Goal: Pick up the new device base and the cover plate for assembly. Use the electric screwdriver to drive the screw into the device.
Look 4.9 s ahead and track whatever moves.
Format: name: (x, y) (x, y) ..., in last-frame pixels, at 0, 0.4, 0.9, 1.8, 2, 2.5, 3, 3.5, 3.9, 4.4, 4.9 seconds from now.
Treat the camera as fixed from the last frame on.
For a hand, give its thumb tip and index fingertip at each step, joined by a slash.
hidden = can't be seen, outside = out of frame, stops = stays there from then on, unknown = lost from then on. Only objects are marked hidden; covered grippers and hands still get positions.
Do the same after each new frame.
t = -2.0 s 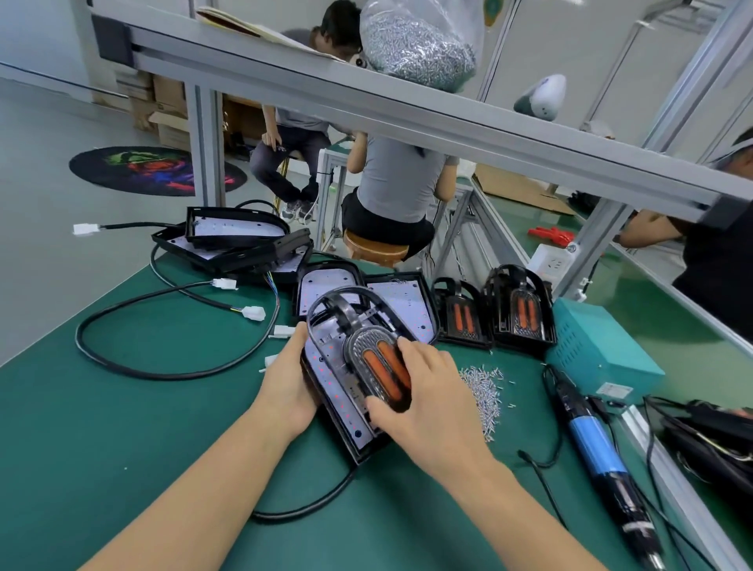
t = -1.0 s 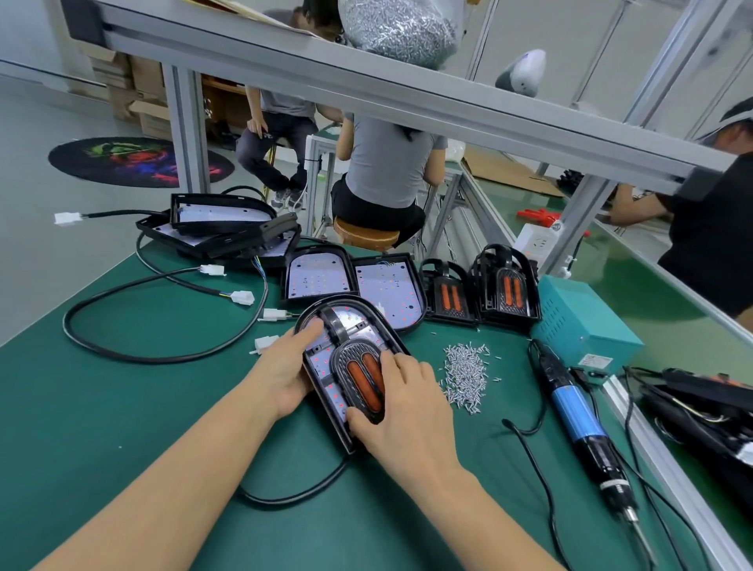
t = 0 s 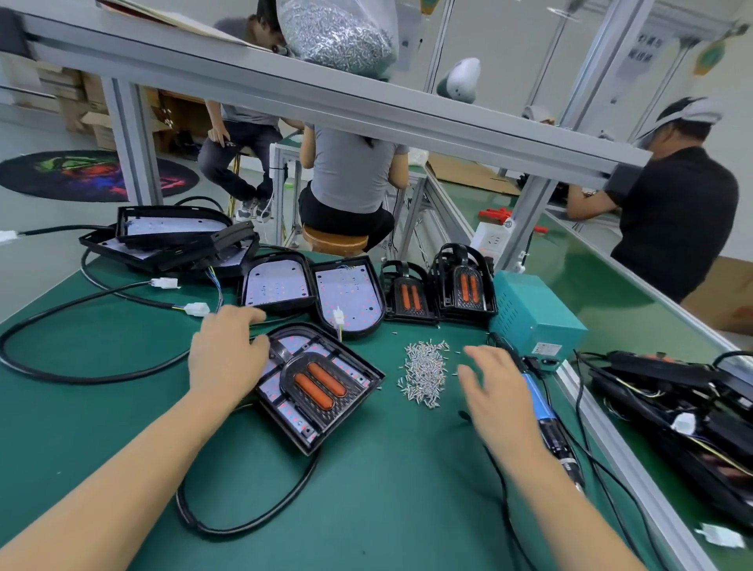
blue and black electric screwdriver: (540, 403) (524, 392) (522, 389) (547, 326) (543, 324) (548, 319) (489, 289) (475, 283) (476, 286) (474, 286) (468, 290)
left hand: (257, 337)/(261, 316) (384, 347)/(394, 355) (377, 392)/(381, 360) (376, 368)/(384, 364) (375, 365)/(381, 359) (398, 350)/(401, 349) (339, 338)/(346, 337) (330, 338)/(339, 334) (336, 341)/(345, 336) (333, 338)/(341, 332) (328, 338)/(333, 328)
right hand: (463, 368)/(464, 349) (507, 401)/(531, 390) (507, 397)/(530, 379) (534, 288)/(536, 274) (533, 285)/(537, 272) (553, 276)/(560, 265) (500, 248)/(505, 240) (489, 242)/(492, 234) (491, 245)/(493, 236) (487, 244)/(493, 236) (481, 250)/(486, 244)

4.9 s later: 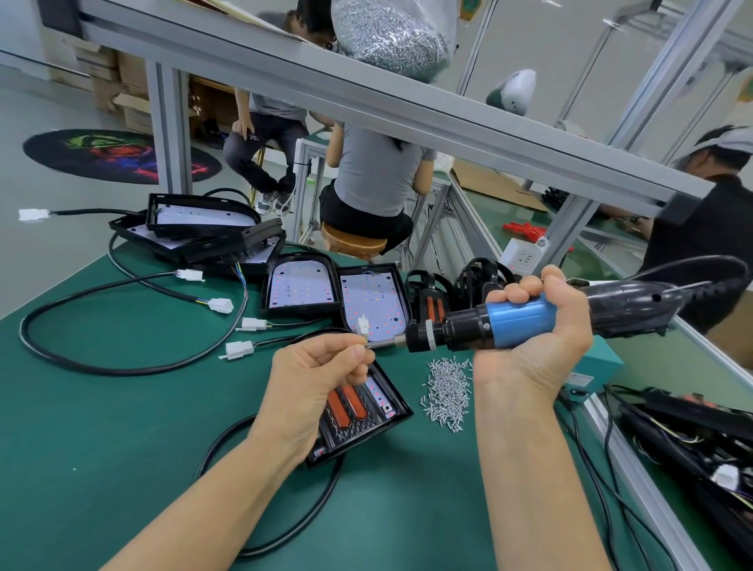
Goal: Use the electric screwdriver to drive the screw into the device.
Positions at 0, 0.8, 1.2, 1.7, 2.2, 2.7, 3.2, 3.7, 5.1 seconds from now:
black device base with LED board and cable: (342, 399) (341, 395) (345, 396) (350, 397) (351, 398) (353, 398) (351, 399) (352, 399) (327, 367)
black cover plate with two orange strips: (346, 404) (344, 403) (350, 406) (356, 406) (358, 406) (361, 405) (358, 406) (359, 406) (345, 374)
blue and black electric screwdriver: (522, 320) (483, 318) (462, 310) (448, 308) (441, 305) (429, 302) (418, 304) (412, 306) (514, 350)
small silver screw: (368, 345) (363, 349) (344, 347) (339, 348) (336, 350) (332, 353) hidden hidden hidden
left hand: (362, 354)/(367, 343) (294, 342)/(291, 338) (312, 334)/(319, 337) (305, 325)/(308, 327) (303, 324)/(313, 323) (304, 324)/(311, 323) (316, 324)/(313, 328) (321, 323)/(316, 328) (489, 387)/(503, 324)
right hand: (539, 278)/(544, 271) (489, 284)/(504, 274) (463, 276)/(483, 267) (448, 273)/(466, 262) (442, 269)/(460, 260) (429, 266)/(442, 257) (411, 264)/(430, 254) (399, 276)/(416, 268) (534, 300)/(522, 311)

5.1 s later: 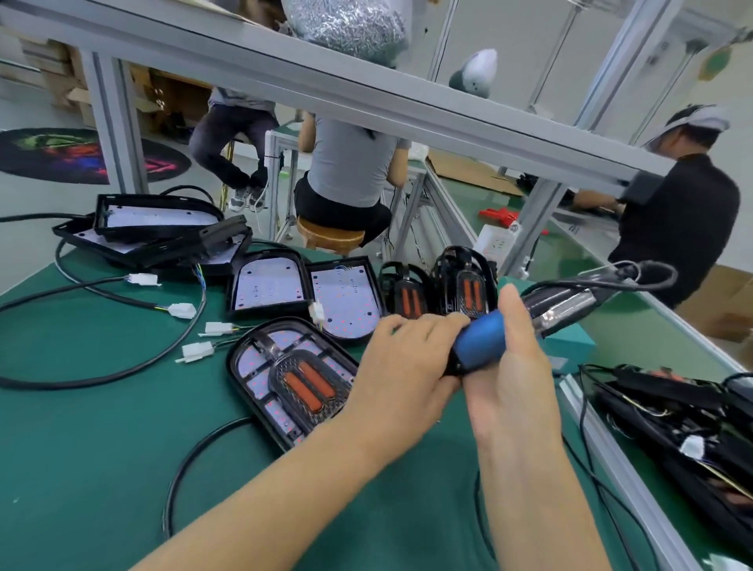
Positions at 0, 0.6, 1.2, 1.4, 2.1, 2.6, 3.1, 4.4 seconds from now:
blue and black electric screwdriver: (482, 340) (540, 389) (583, 388) (586, 387) (579, 397) (573, 353) (524, 341) (435, 337)
small silver screw: hidden hidden hidden hidden hidden (360, 362) (343, 361) hidden
left hand: (459, 379)/(470, 315) (466, 390)/(480, 354) (390, 362)/(392, 361) (388, 362)/(397, 358) (421, 338)/(436, 333) (353, 367)/(364, 357) (337, 376)/(347, 364) (343, 363)/(347, 367)
right hand: (499, 288)/(489, 300) (538, 360)/(547, 335) (570, 340)/(607, 333) (569, 343)/(612, 337) (580, 354)/(610, 346) (595, 311)/(628, 305) (537, 292)/(574, 286) (435, 299)/(457, 287)

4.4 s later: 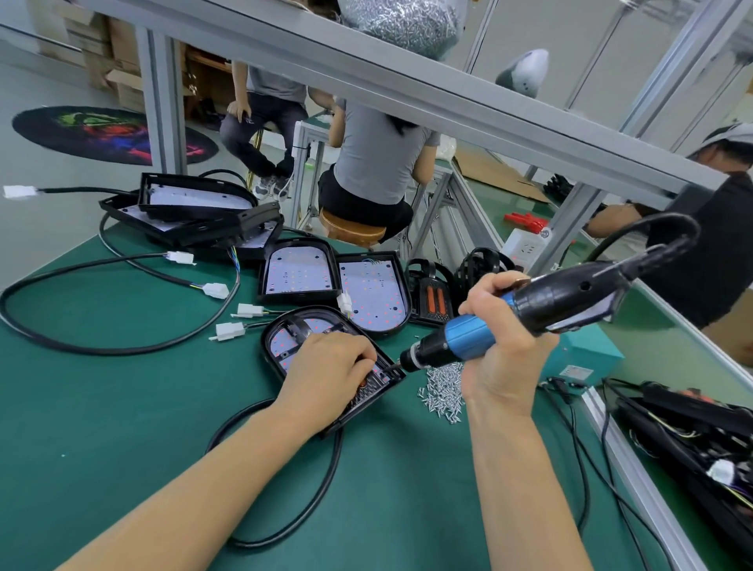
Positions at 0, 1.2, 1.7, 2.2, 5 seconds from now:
blue and black electric screwdriver: (473, 334) (558, 361) (596, 380) (632, 397) (353, 307)
left hand: (371, 353)/(374, 358) (381, 352)/(387, 359) (417, 356)/(426, 365) (440, 354)/(444, 363) (267, 339)/(273, 341)
right hand: (475, 297)/(500, 286) (570, 312)/(603, 312) unknown

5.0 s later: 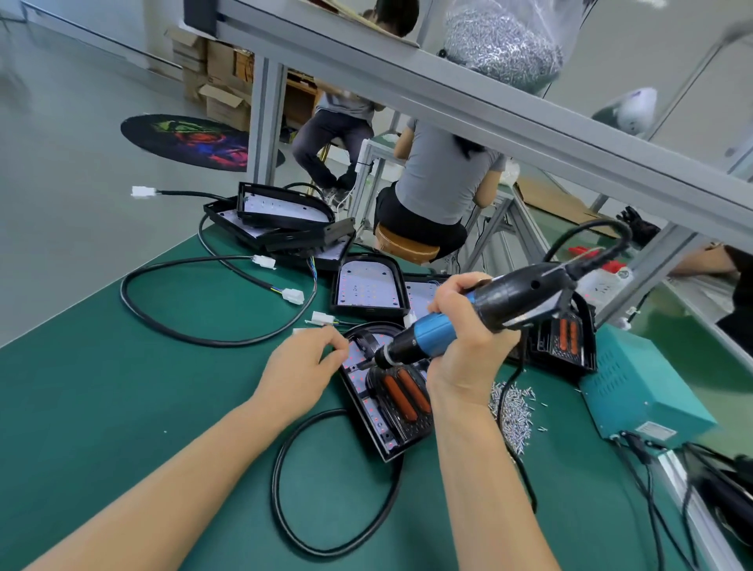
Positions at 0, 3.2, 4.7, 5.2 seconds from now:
black device base with LED board and cable: (389, 387) (412, 385) (395, 384) (398, 385)
blue and black electric screwdriver: (438, 332) (703, 420) (485, 404) (552, 412)
left hand: (341, 349)/(345, 352) (470, 398)/(478, 391) (384, 404)/(396, 405) (382, 400)/(394, 403)
right hand: (434, 293)/(455, 287) (701, 359)/(740, 376) (475, 354)/(498, 353) (550, 359)/(577, 348)

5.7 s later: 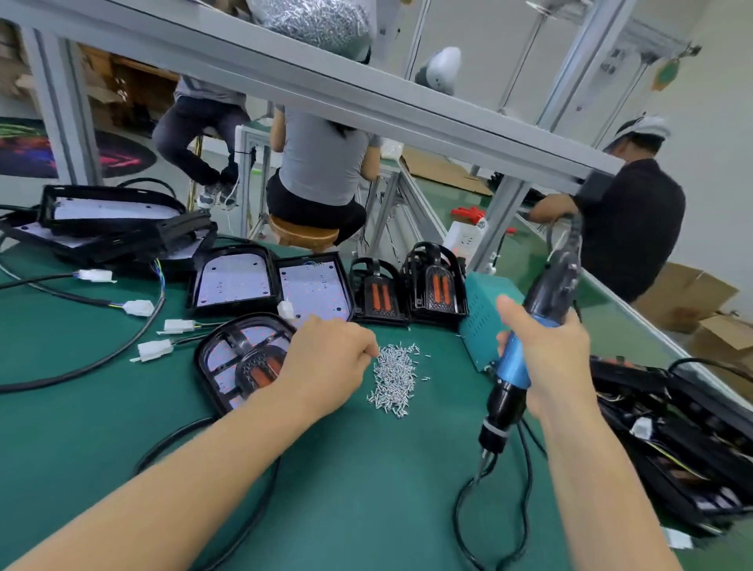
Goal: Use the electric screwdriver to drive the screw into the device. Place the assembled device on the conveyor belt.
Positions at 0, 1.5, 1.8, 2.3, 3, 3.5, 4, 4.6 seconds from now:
black device base with LED board and cable: (251, 364) (251, 364) (265, 378) (268, 377) (278, 369) (273, 364) (282, 335) (367, 310)
black cover plate with two orange strips: (264, 371) (264, 371) (272, 383) (274, 384) (280, 382) (273, 377) (279, 352) (363, 325)
blue and black electric screwdriver: (521, 357) (485, 408) stops
left hand: (369, 340)/(384, 341) (341, 370)/(343, 371) (215, 362)/(210, 339) (260, 524)/(180, 395) (197, 452)/(211, 413) (240, 401)/(226, 413) (234, 372)/(247, 378) (298, 320)/(306, 289)
right hand: (499, 297)/(527, 307) (337, 319)/(333, 327) (280, 379)/(287, 375) (282, 375)/(300, 366) (292, 382)/(305, 371) (281, 381)/(291, 368) (303, 343)/(294, 334) (383, 322)/(397, 289)

